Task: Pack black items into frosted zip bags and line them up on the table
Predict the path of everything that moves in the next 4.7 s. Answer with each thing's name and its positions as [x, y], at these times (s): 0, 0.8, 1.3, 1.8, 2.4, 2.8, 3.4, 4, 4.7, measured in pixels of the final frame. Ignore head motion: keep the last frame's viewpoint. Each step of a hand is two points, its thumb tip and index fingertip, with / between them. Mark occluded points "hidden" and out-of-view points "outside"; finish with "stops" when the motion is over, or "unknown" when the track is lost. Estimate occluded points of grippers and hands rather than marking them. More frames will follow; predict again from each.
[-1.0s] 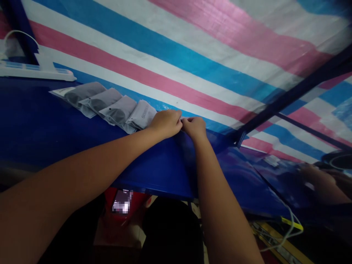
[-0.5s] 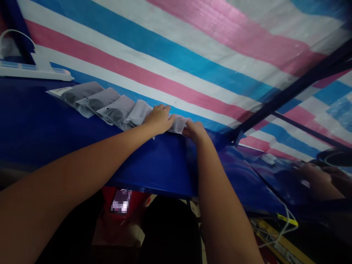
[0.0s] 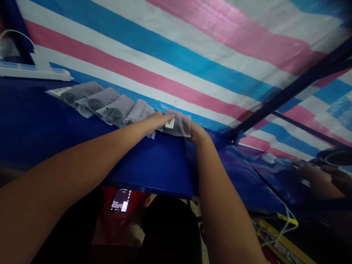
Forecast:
frosted zip bag with white label: [177, 125] [179, 120] [182, 119] [184, 118] [178, 113] [171, 114] [178, 126] [176, 141] [175, 140]
folded black fabric item: [175, 126] [177, 123] [181, 120] [183, 120] [187, 124] [196, 137] [198, 115] [185, 123] [183, 124]
left hand: [173, 115]/[170, 120] [177, 109]/[174, 111] [172, 111]/[167, 120] [173, 111]/[168, 117] [159, 98]/[160, 105] [155, 95]/[158, 99] [169, 121]/[167, 115] [172, 136]/[170, 136] [174, 134]/[167, 125]

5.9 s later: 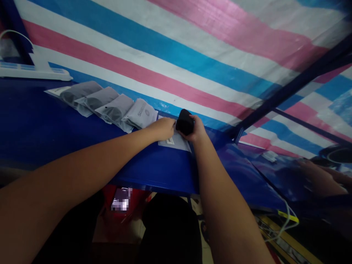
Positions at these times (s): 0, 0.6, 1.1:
folded black fabric item: [185, 122] [175, 116] [173, 121]
left hand: [175, 128]/[175, 128] [174, 110]/[174, 114] [182, 116]/[175, 116]
right hand: [190, 116]/[185, 119] [181, 106]/[178, 111] [188, 138]/[177, 146]

